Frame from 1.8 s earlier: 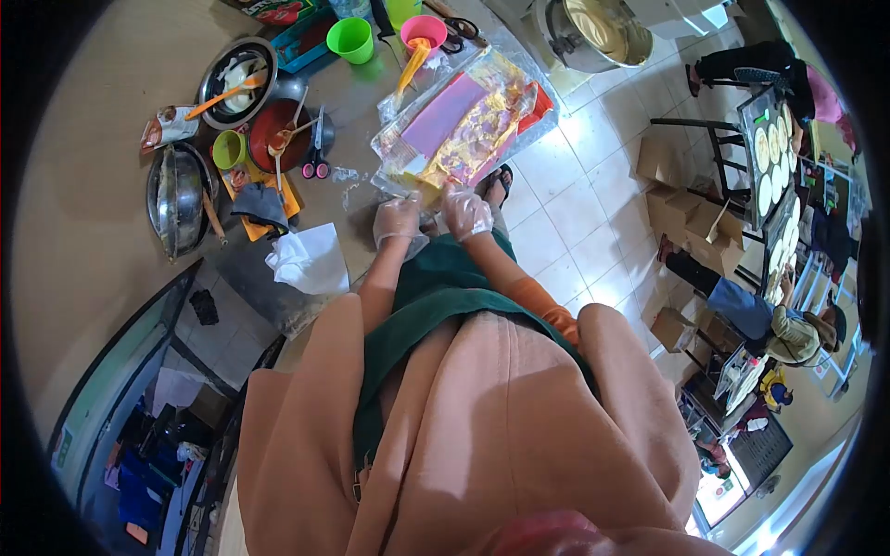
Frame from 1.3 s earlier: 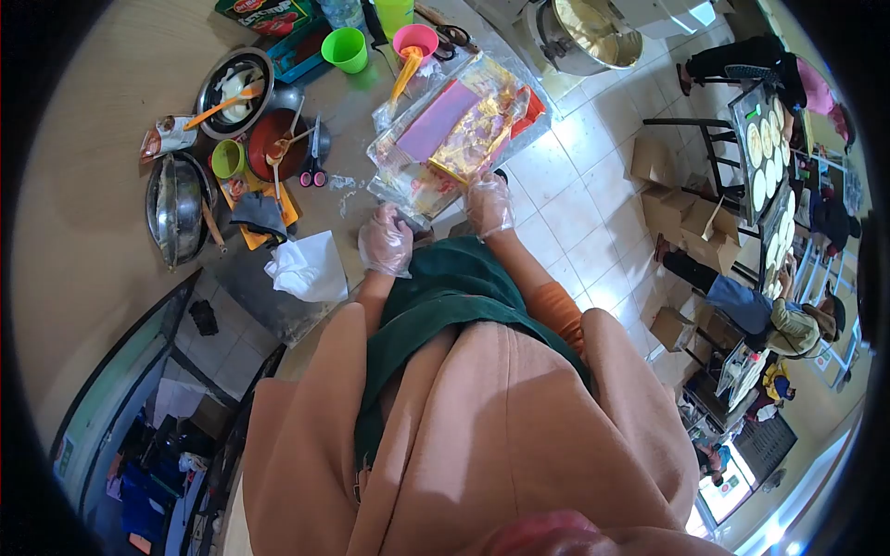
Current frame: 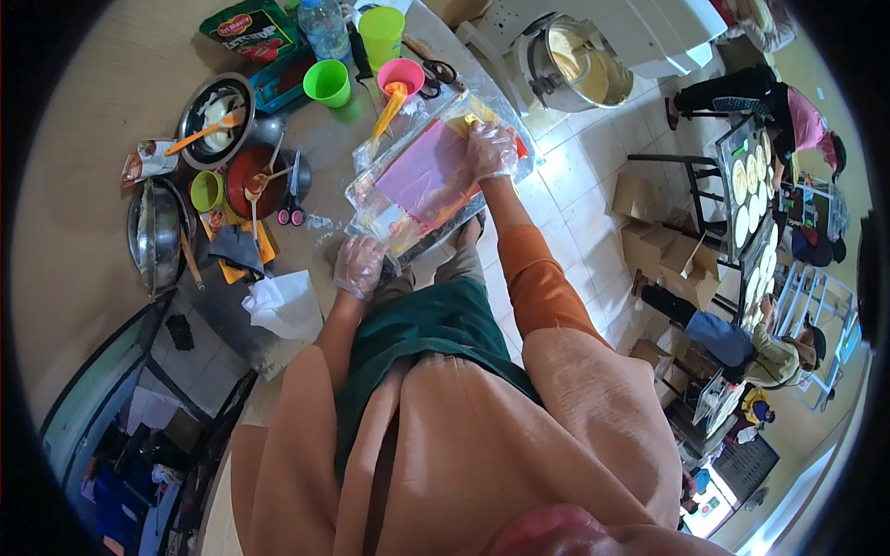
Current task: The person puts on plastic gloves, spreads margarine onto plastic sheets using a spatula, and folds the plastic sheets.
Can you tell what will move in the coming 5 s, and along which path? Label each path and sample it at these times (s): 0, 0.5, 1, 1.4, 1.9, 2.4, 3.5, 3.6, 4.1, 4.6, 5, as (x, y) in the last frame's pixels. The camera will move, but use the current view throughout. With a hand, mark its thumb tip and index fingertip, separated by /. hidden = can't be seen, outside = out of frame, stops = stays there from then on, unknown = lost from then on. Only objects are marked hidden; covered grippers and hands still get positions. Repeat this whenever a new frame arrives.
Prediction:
yellow spatula: (473, 124) (407, 179) (457, 185) (449, 187) (494, 143) (448, 159) (447, 175) (445, 173) (419, 192) (444, 185) (446, 195)
left hand: (382, 253)/(382, 245) (397, 254)/(401, 243) (403, 261)/(408, 255) (404, 260)/(405, 257) (402, 261)/(403, 258) (400, 260)/(402, 256) (429, 216)/(441, 236) (414, 210)/(423, 225) (405, 231)/(401, 237) (425, 234)/(416, 229) (425, 244)/(416, 239)
right hand: (476, 134)/(482, 130) (417, 188)/(418, 183) (459, 205)/(464, 201) (449, 204)/(454, 199) (494, 160)/(502, 152) (455, 167)/(458, 163) (471, 158)/(433, 157) (466, 154)/(437, 152) (492, 197)/(505, 190) (448, 205)/(440, 201) (460, 200)/(458, 186)

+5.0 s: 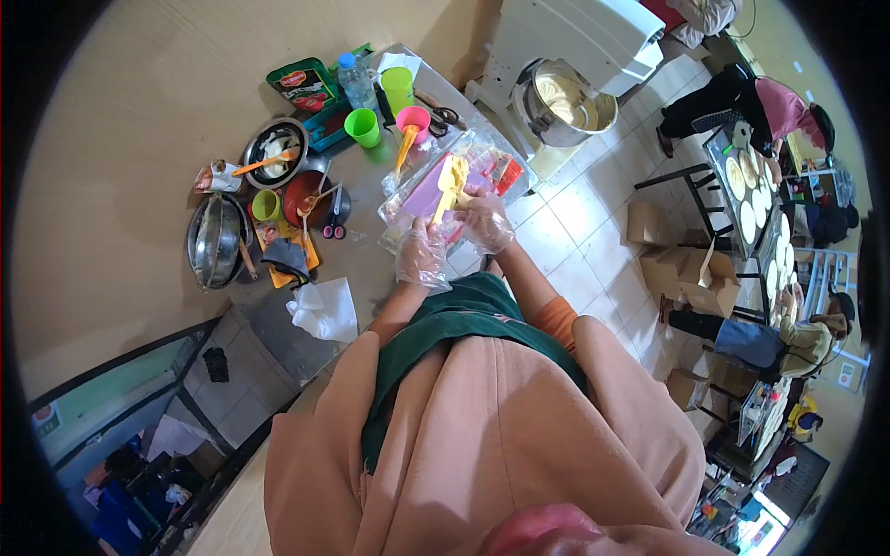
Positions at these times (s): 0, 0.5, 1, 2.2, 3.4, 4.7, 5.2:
yellow spatula: (449, 188) (448, 191) (459, 180) (501, 125) (515, 120) (424, 167) (375, 217)
pink and red plastic margarine wrapper: (456, 183) (456, 183) (456, 183) (452, 185) (475, 159) (470, 166) (470, 166)
left hand: (436, 224)/(430, 223) (429, 227)/(425, 224) (438, 205)/(433, 203) (430, 224)/(419, 245) (523, 150)/(514, 146) (391, 183)/(366, 191) (321, 313)/(311, 332)
right hand: (462, 195)/(460, 188) (464, 179)/(460, 179) (481, 166)/(477, 170) (496, 135)/(497, 146) (515, 127)/(520, 141) (430, 198)/(429, 192) (384, 210)/(393, 239)

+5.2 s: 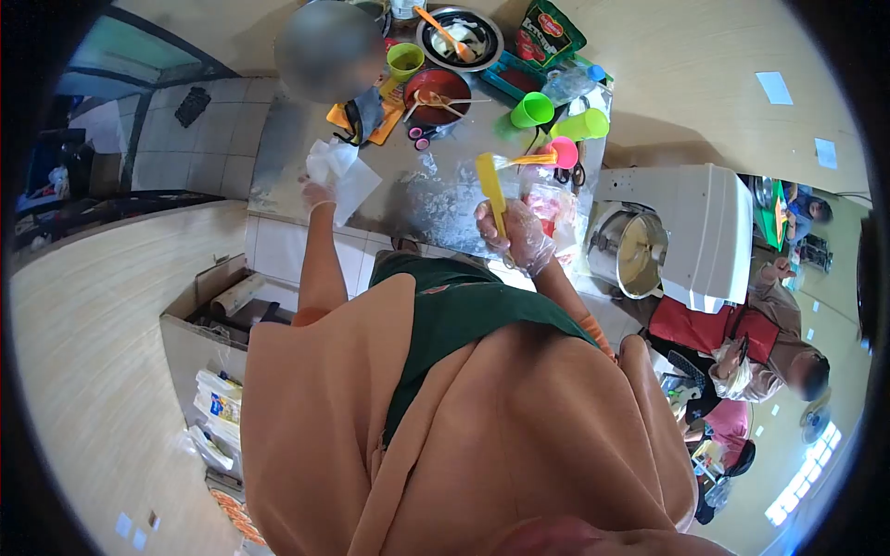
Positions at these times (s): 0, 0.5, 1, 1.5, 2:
yellow spatula: (492, 189) (449, 195) (548, 254) (602, 239) (622, 222)
pink and red plastic margarine wrapper: (551, 215) (551, 215) (551, 215) (553, 233) (582, 224)
white paper tissue: (342, 177) (412, 165) (529, 231) (548, 227) (582, 241)
left hand: (336, 176)/(310, 178) (397, 170)/(424, 180) (517, 242)/(520, 233) (545, 228)/(535, 220) (576, 246)/(567, 234)
right hand: (504, 194)/(483, 217) (462, 213)/(467, 214) (553, 258)/(548, 260) (601, 254)/(595, 262) (621, 237)/(615, 244)

